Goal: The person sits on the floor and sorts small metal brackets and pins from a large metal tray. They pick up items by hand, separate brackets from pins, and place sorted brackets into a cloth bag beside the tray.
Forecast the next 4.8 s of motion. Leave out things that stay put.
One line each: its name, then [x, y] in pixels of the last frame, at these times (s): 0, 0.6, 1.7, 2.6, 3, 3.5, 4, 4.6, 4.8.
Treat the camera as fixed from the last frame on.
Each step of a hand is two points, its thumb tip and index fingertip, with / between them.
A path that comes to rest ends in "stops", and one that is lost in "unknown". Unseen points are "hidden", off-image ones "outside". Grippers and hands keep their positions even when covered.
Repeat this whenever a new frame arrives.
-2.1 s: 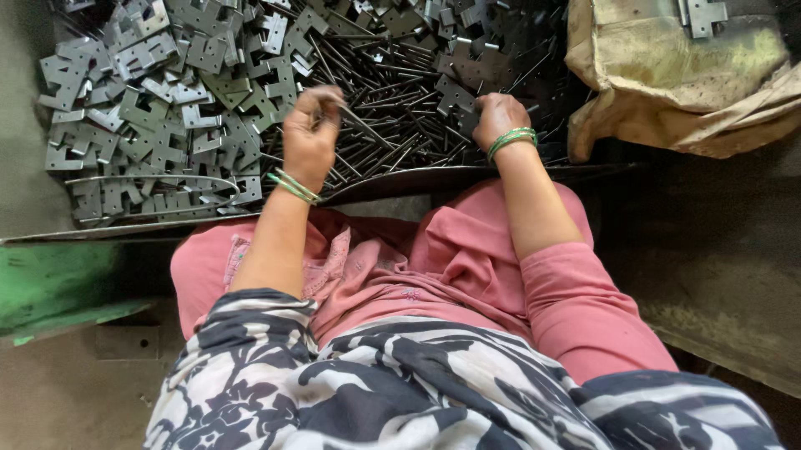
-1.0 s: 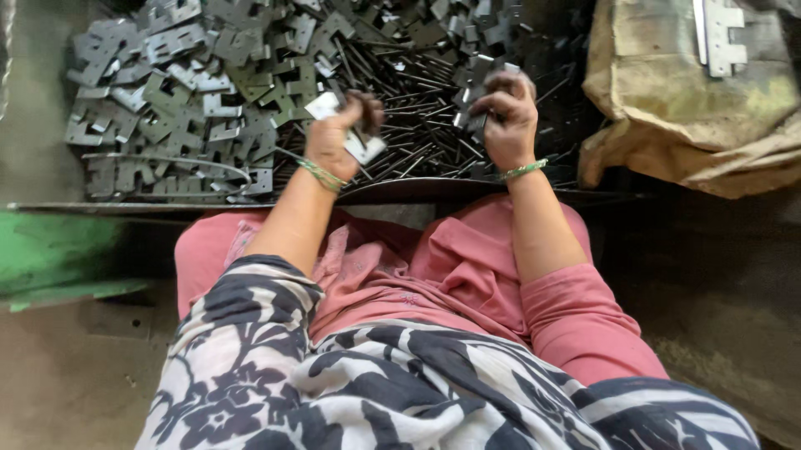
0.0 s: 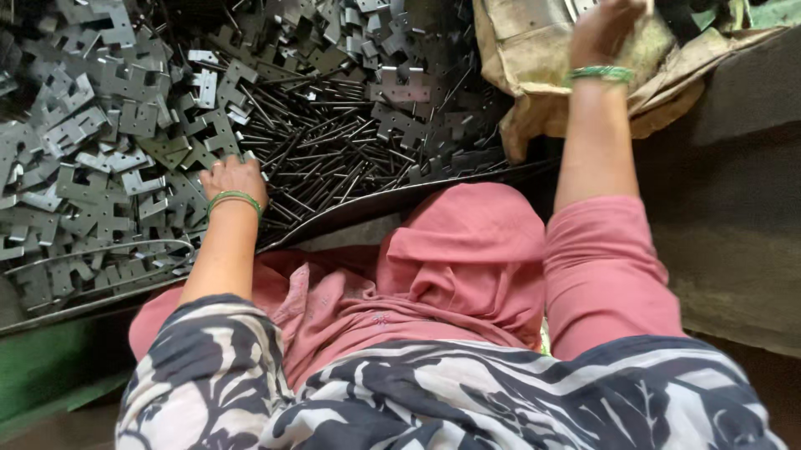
notched steel hinge leaf: [591, 8] [606, 21] hidden hidden hidden hidden hidden hidden hidden
dark steel hinge leaf: [606, 6] [617, 21] hidden hidden hidden hidden hidden hidden hidden
notched steel hinge leaf: [238, 160] [292, 160] [222, 185] [474, 2] outside outside stops
dark steel hinge leaf: hidden [382, 100] [397, 117] outside outside outside stops
notched steel hinge leaf: hidden hidden hidden [221, 145] [268, 154] [200, 143] [324, 134] [307, 174] [296, 159]
dark steel hinge leaf: hidden hidden hidden hidden hidden [384, 87] [380, 110] [318, 149] [310, 160]
left hand: [253, 181]/[251, 168] [280, 149]/[302, 152] [256, 168]/[254, 159] [233, 188]/[225, 162] [250, 148]/[246, 141] [176, 103]/[189, 78] [317, 135]/[322, 124] [296, 138]/[320, 136] [311, 126]/[334, 150]
right hand: outside [384, 138]/[369, 114] [410, 92]/[413, 73] [490, 33]/outside [499, 13]/outside [404, 111]/[391, 66] [396, 95]/[394, 87] [344, 160]/[324, 130] [340, 169]/[315, 141]

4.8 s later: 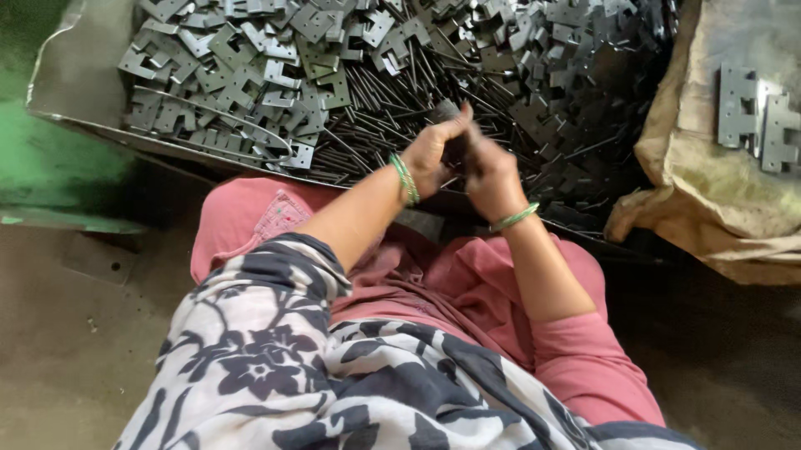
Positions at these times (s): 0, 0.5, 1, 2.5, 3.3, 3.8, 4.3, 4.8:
notched steel hinge leaf: [447, 127] outside outside hidden hidden hidden hidden hidden
dark steel hinge leaf: [459, 135] outside outside hidden hidden hidden hidden hidden
notched steel hinge leaf: hidden hidden [288, 85] [378, 60] [517, 115] outside [797, 115] hidden
dark steel hinge leaf: hidden hidden hidden [563, 142] [539, 119] outside outside hidden
notched steel hinge leaf: hidden hidden hidden hidden hidden hidden [352, 75] [395, 150]
left hand: [464, 106]/[465, 137] [295, 117]/[277, 90] [304, 104]/[242, 74] [389, 66]/[392, 68] [383, 121]/[368, 93] [394, 117]/[396, 110] [329, 33]/[350, 31] [379, 149]/[382, 147]
right hand: [467, 157]/[463, 120] outside [615, 110]/[620, 95] [575, 119]/[579, 114] [533, 137]/[541, 100] outside [558, 111]/[560, 85] [518, 140]/[535, 88]

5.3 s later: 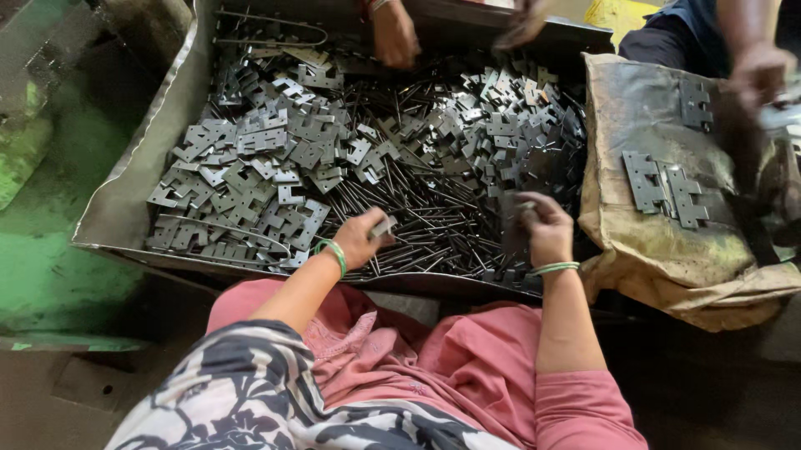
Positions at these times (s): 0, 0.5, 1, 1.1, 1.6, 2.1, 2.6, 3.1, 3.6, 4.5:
notched steel hinge leaf: [380, 228] [391, 246] [443, 230] [456, 225] [710, 201] [713, 212] hidden hidden hidden hidden
dark steel hinge leaf: [518, 217] [444, 221] [455, 223] [468, 219] [723, 204] [724, 215] hidden hidden hidden hidden
notched steel hinge leaf: hidden hidden hidden hidden [322, 210] [427, 218] [347, 173] [403, 230] [401, 238] [438, 229]
dark steel hinge leaf: hidden hidden hidden hidden hidden hidden [509, 228] [500, 243] [533, 232] [453, 225]
left hand: [387, 236]/[383, 229] [393, 224]/[416, 219] [363, 222]/[341, 214] [326, 226]/[305, 211] [328, 231]/[317, 210] [399, 209]/[396, 202] [370, 180]/[376, 176] [387, 237]/[397, 228] [388, 236]/[388, 235] [440, 232]/[432, 228]
right hand: [522, 213]/[522, 196] [442, 238]/[439, 210] [461, 238]/[460, 210] [469, 232]/[468, 204] [701, 215]/[719, 181] [548, 220]/[536, 210] [515, 230]/[506, 227] [514, 233]/[524, 220] [548, 212]/[545, 212] [453, 244]/[450, 214]

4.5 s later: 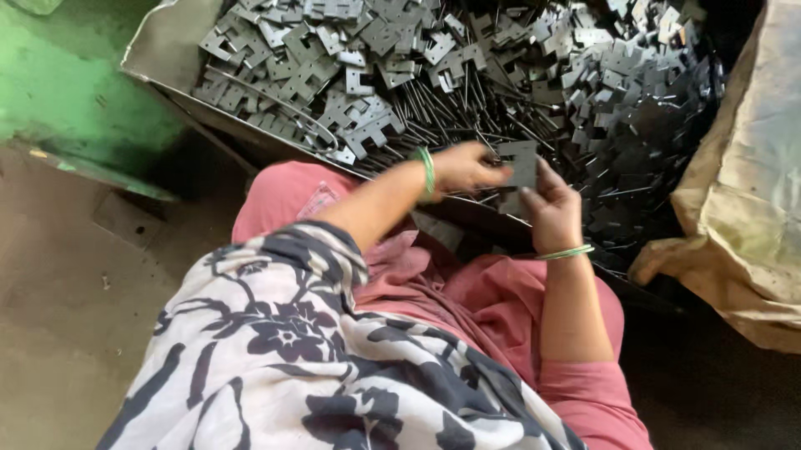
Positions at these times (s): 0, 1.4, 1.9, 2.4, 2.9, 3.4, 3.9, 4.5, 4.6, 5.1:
U-shaped metal wire tool: [273, 99] [273, 99] [273, 99] [273, 99] [273, 99] [273, 99] [273, 99] [273, 99] [251, 106] [326, 88]
notched steel hinge leaf: hidden [483, 65] [467, 128] [472, 131] [476, 176] [514, 171] [548, 152] [794, 181] [767, 183] [759, 181]
dark steel hinge leaf: hidden hidden hidden [540, 206] [507, 156] [527, 178] [561, 152] outside [783, 185] [779, 187]
left hand: [510, 173]/[497, 165] [440, 105]/[467, 42] [441, 138]/[447, 134] [451, 143]/[457, 131] [473, 133]/[497, 147] [504, 149]/[500, 164] [532, 177]/[538, 171] [329, 163]/[321, 152] [333, 159]/[327, 149] [296, 41]/[295, 65]
right hand: [520, 189]/[526, 155] [571, 177]/[572, 167] [575, 157]/[570, 154] [546, 217]/[548, 190] [517, 188]/[522, 175] [487, 223]/[492, 189] [535, 193]/[543, 170] [789, 207]/outside [784, 209]/outside [549, 170]/[542, 154]

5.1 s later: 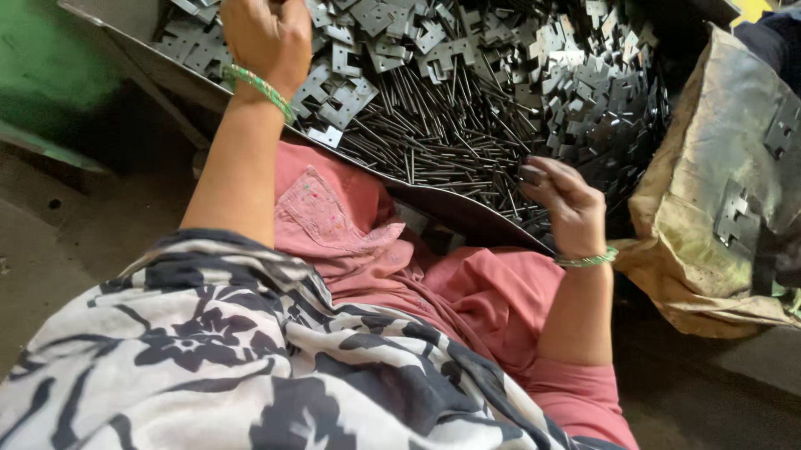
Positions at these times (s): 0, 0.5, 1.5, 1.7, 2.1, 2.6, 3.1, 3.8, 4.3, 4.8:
U-shaped metal wire tool: [311, 60] [499, 48] hidden hidden [430, 86] [444, 71] [526, 116] [448, 100] [536, 112] [516, 63]
left hand: outside/[282, 28] [455, 189]/[429, 185] [279, 22]/[265, 0] [285, 16]/outside [287, 17]/outside [291, 23]/[278, 2] [290, 45]/[270, 17] [286, 44]/[276, 26] [287, 46]/[277, 29] [292, 63]/[288, 48]
right hand: [540, 179]/[534, 162] [504, 88]/[461, 65] [422, 95]/[428, 52] unknown

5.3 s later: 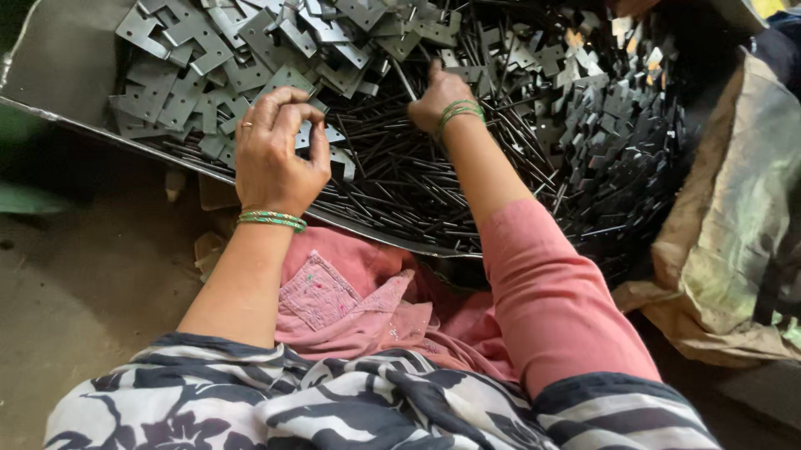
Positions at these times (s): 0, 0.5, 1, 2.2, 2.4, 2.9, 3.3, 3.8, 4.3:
U-shaped metal wire tool: [423, 85] [416, 182] [512, 219] [496, 156] [512, 176] [565, 167] outside [340, 110] [501, 209]
left hand: [319, 128]/[314, 121] [316, 128]/[310, 122] [314, 127]/[311, 119] [319, 125]/[320, 117] [322, 126]/[321, 118] [204, 76]/[191, 53] [232, 88]/[202, 62] [221, 76]/[181, 41] [220, 76]/[188, 48]
right hand: [423, 112]/[439, 62] [428, 213]/[430, 160] [550, 264]/[515, 200] [506, 175]/[489, 104] [535, 208]/[529, 143] [545, 211]/[569, 157] outside [382, 162]/[354, 80] [531, 259]/[536, 193]

